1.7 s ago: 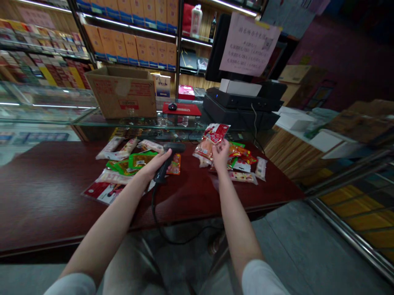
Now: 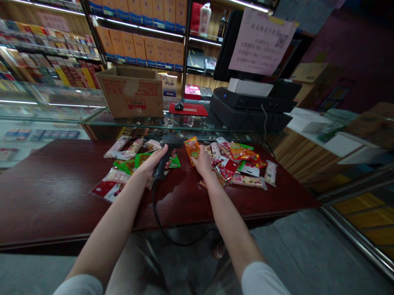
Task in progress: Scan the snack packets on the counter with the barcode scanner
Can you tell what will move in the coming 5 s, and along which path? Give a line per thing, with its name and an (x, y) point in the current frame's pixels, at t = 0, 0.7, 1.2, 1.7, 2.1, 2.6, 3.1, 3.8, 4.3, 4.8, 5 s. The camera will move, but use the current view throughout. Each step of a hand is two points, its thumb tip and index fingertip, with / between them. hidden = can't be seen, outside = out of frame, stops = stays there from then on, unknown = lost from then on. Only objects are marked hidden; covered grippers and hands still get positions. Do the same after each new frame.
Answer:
black barcode scanner: (166, 155) (136, 144) (115, 148) (127, 148) (138, 148) (168, 147) (166, 147) (170, 152) (148, 147) (141, 147) (142, 147)
small orange snack packet: (193, 150) (222, 138) (235, 152) stops
pink and white nougat bar: (153, 145) (153, 145) (153, 145) (161, 147) (178, 143) (202, 131) (191, 132) (194, 136) (228, 137) (228, 141) (228, 141)
green snack pouch: (166, 161) (166, 161) (166, 161) (166, 161) (166, 161) (166, 161) (166, 161) (166, 161) (166, 161) (176, 166) (178, 165)
left hand: (169, 144)/(174, 153) (147, 138)/(145, 142) (120, 142)/(123, 144) unknown
right hand: (192, 157)/(196, 149) (220, 146)/(228, 136) (182, 158)/(188, 139) (163, 167)/(169, 157) (187, 149)/(189, 149) (206, 143)/(209, 140) (203, 147)/(199, 144) (204, 147)/(205, 133) (229, 146)/(231, 141) (186, 165)/(190, 155) (186, 173)/(189, 163)

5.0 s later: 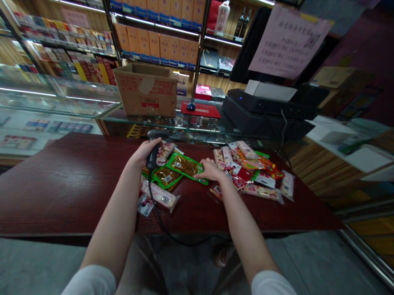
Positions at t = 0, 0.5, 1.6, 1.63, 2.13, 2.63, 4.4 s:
black barcode scanner: (154, 147) (168, 150) (157, 150) (157, 150) (157, 147) (162, 149) hidden
green snack pouch: (187, 167) (214, 145) (230, 150) (231, 153) (228, 156) stops
green snack pouch: (165, 175) (165, 175) (165, 175) (165, 175) (186, 169) (185, 173) (233, 150)
left hand: (163, 139)/(161, 144) (177, 142)/(175, 150) (160, 138)/(164, 147) (161, 138)/(165, 146) (162, 134)/(168, 143) (167, 137)/(173, 144) unknown
right hand: (195, 177)/(200, 166) (215, 157)/(220, 149) (230, 152)/(230, 142) (224, 152)/(223, 143) (202, 161)/(203, 160) (190, 174)/(198, 158) (229, 153)/(230, 145)

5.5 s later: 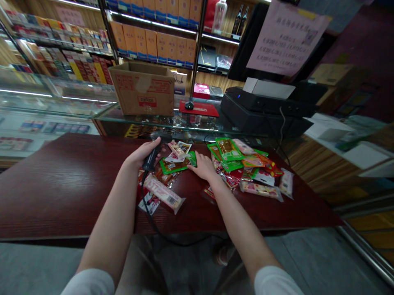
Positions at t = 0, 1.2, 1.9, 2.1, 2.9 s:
black barcode scanner: (154, 152) (156, 148) (172, 150) (167, 153) (161, 149)
green snack pouch: (179, 164) (204, 147) (206, 147) (223, 141) (227, 149)
left hand: (162, 137)/(163, 148) (162, 136)/(165, 147) (178, 142)/(179, 151) (175, 140)/(176, 148) (169, 135)/(169, 144)
right hand: (189, 165)/(197, 152) (218, 148)/(220, 145) (217, 146)/(219, 143) (233, 145)/(231, 141) (203, 155)/(207, 150)

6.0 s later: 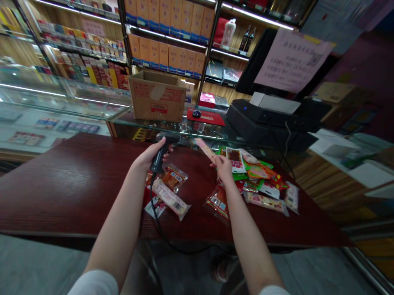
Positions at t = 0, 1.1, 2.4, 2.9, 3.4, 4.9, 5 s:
black barcode scanner: hidden (175, 153) (159, 153) (167, 155) (177, 156) (168, 159) (170, 159)
pink and white nougat bar: (206, 150) (221, 145) (240, 158) stops
pink and white nougat bar: (171, 198) (171, 198) (187, 176) (206, 158) (214, 148) (248, 154) (249, 154)
right hand: (213, 157)/(211, 158) (228, 153)/(226, 151) (192, 180)/(193, 169) (206, 159)/(206, 158) (212, 157)/(220, 149) (242, 155)/(247, 148) (226, 156)/(225, 151)

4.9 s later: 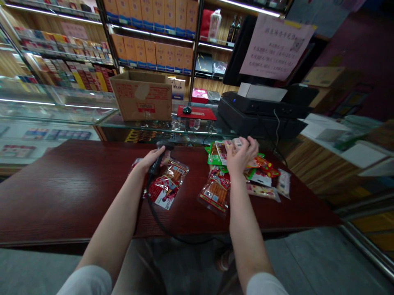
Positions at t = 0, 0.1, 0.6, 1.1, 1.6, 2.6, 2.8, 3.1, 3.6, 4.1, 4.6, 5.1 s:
black barcode scanner: (159, 157) (161, 157) (165, 160) (160, 155) (163, 154) (166, 153) (166, 154) (163, 153) (155, 150) (160, 151) (172, 161) (177, 160)
pink and white nougat bar: (166, 157) (166, 157) (181, 160) (186, 160) (191, 147) (218, 137) (222, 147) (222, 146) (221, 151) stops
red and clear snack stick packet: (169, 184) (169, 184) (169, 184) (169, 184) (169, 184) (169, 184) (169, 184) (169, 184) (175, 180) (195, 145) (212, 136) (211, 134)
left hand: (166, 146)/(164, 154) (167, 147)/(166, 155) (172, 147)/(175, 157) (164, 142)/(168, 149) (166, 142)/(172, 150) (169, 140)/(176, 151) (168, 141)/(175, 152) (166, 139)/(173, 150) (156, 134)/(164, 143) (162, 135)/(171, 145) (177, 148)/(183, 159) (181, 149)/(185, 163)
right hand: (231, 147)/(236, 139) (216, 149)/(215, 144) (192, 163)/(188, 155) (181, 163)/(189, 157) (192, 161)/(191, 151) (220, 150)/(221, 141) (224, 152)/(223, 146) (217, 154)/(216, 153) (188, 175)/(189, 168) (202, 149)/(206, 149) (212, 146)/(218, 144) (212, 145)/(218, 145)

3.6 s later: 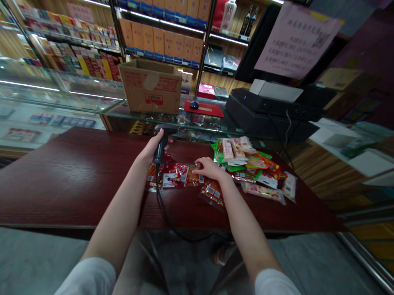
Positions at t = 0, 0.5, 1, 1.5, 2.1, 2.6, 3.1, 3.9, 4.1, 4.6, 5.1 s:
black barcode scanner: (162, 143) (168, 144) (180, 156) (184, 155) (168, 152) (165, 152) (156, 157) (181, 168) (184, 167) (188, 171) (182, 166)
red and clear snack stick packet: (184, 175) (206, 141) (224, 133) (224, 131) (257, 150) (277, 169) stops
red and clear snack stick packet: (154, 174) (154, 174) (154, 174) (154, 174) (154, 174) (154, 174) (177, 169) (231, 165) (246, 161) (246, 161) (292, 150)
left hand: (164, 127)/(171, 137) (170, 128)/(179, 139) (186, 142)/(191, 154) (191, 144)/(192, 158) (173, 140)/(177, 148) (168, 138)/(177, 146) (156, 144)/(167, 152) (184, 155)/(192, 163) (185, 155)/(194, 164) (189, 158)/(197, 168) (181, 156)/(192, 163)
right hand: (193, 171)/(194, 164) (210, 145)/(213, 146) (220, 143)/(226, 142) (221, 142)/(226, 143) (266, 145)/(272, 144) (231, 150)/(229, 147) (177, 169)/(184, 160) (219, 161)/(219, 153) (226, 160)/(230, 150) (225, 160)/(231, 150) (268, 148)/(265, 139)

